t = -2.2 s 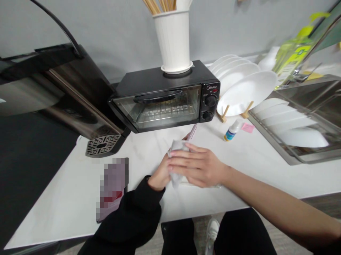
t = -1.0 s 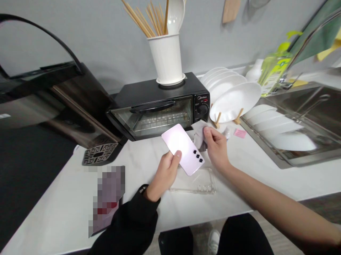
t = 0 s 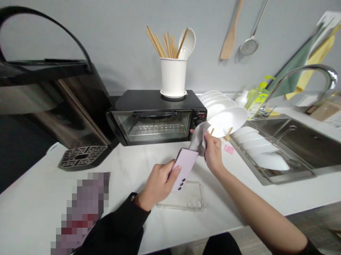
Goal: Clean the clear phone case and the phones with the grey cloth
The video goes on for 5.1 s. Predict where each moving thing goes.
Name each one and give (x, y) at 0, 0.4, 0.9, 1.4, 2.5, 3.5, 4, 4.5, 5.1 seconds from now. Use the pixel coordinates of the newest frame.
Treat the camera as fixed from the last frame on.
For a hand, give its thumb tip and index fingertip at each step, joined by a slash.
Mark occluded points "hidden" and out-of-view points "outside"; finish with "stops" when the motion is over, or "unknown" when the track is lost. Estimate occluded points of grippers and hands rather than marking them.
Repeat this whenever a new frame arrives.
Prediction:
lilac smartphone: (184, 169) (180, 172) (178, 167) (176, 168) (180, 170) (181, 170) (180, 172) (176, 173) (181, 170)
grey cloth: (200, 138) (178, 157) (179, 151) (184, 156) (181, 153) (181, 156) (181, 152) (175, 145) (184, 151)
left hand: (180, 168)/(175, 178) (178, 165)/(175, 174) (176, 161)/(173, 171) (176, 161)/(173, 171) (179, 164)/(177, 172) (178, 164)/(174, 173) (179, 160)/(175, 171) (176, 156)/(188, 174) (176, 158)/(190, 174)
right hand: (205, 130)/(195, 144) (183, 152)/(174, 147) (182, 149)/(179, 142) (181, 147)/(182, 143) (183, 151)/(178, 147) (188, 145)/(182, 135) (180, 150)/(179, 151) (181, 151)/(174, 141) (185, 144)/(182, 152)

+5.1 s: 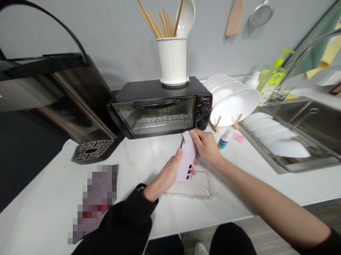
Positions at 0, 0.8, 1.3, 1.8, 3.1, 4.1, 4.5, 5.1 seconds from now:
lilac smartphone: (186, 159) (186, 158) (182, 154) (181, 155) (183, 160) (185, 156) (184, 151) (179, 159)
grey cloth: (189, 140) (186, 137) (186, 135) (184, 135) (183, 137) (192, 131) (192, 129) (188, 136)
left hand: (181, 147)/(196, 163) (179, 144)/(196, 161) (175, 141)/(194, 154) (173, 140)/(193, 151) (177, 143)/(196, 156) (180, 144)/(197, 155) (181, 145)/(193, 150) (176, 144)/(192, 154)
right hand: (189, 132)/(187, 141) (187, 132)/(188, 142) (188, 133)/(186, 140) (185, 137)/(184, 139) (185, 136)/(187, 142) (191, 129)/(193, 142) (196, 125)/(194, 136) (186, 140)/(187, 142)

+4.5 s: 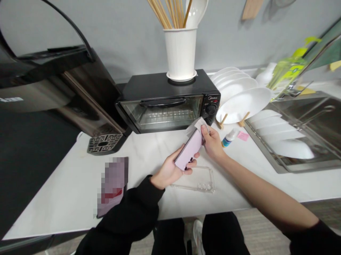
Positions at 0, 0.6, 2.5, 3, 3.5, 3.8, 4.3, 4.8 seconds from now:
lilac smartphone: (189, 149) (184, 156) hidden (192, 142) (183, 158) (187, 162) (181, 145) (188, 152)
grey cloth: (197, 127) (193, 135) (186, 155) (178, 160) (194, 143) (197, 145) (196, 141) (200, 131)
right hand: (202, 125)/(199, 134) (191, 139)/(192, 140) (186, 159)/(175, 149) (178, 178)/(166, 163) (187, 159)/(179, 149) (201, 145)/(197, 145) (201, 132)/(202, 146) (207, 135)/(196, 142)

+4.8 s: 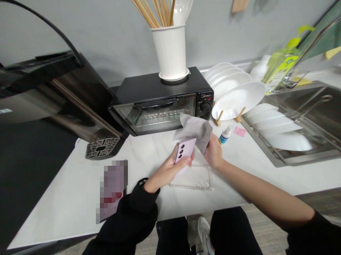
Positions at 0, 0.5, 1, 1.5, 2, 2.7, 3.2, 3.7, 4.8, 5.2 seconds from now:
lilac smartphone: (184, 153) (180, 169) (183, 167) (182, 169) (182, 167) (177, 164) (181, 169) (179, 163) (172, 139) (183, 155)
grey cloth: (195, 131) (185, 144) (188, 141) (185, 145) (183, 141) (182, 144) (180, 146) (186, 139) (172, 154) (182, 144)
left hand: (188, 157)/(192, 153) (189, 156)/(196, 161) (181, 143)/(198, 156) (174, 141)/(200, 158) (174, 141)/(196, 154) (171, 140)/(192, 153) (174, 141)/(192, 155) (179, 143)/(191, 153) (159, 136)/(180, 136) (168, 138)/(185, 139)
right hand: (201, 135)/(192, 142) (182, 146)/(181, 148) (183, 139)/(183, 144) (183, 138)/(185, 144) (182, 141)/(181, 144) (182, 143)/(177, 140) (181, 145)/(176, 143) (183, 142)/(184, 142) (173, 182)/(162, 149) (175, 180)/(172, 141)

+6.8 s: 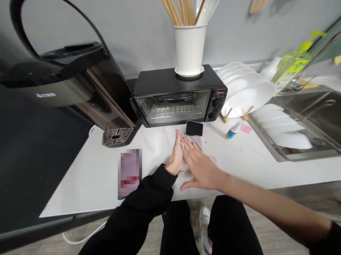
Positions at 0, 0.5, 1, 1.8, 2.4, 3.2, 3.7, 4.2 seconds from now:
lilac smartphone: (193, 135) (195, 136) (199, 138) (205, 143) (200, 145) (190, 152) (194, 153) (183, 142)
grey cloth: (194, 149) (195, 149) (196, 145) (209, 147) (210, 149) (193, 144) (199, 146) (191, 156)
right hand: (183, 171)/(187, 134) (187, 174)/(188, 136) (189, 175)/(188, 137) (206, 146)/(205, 136) (206, 149)/(199, 139) (194, 148)/(196, 127) (192, 157)/(190, 137) (190, 154)/(188, 132)

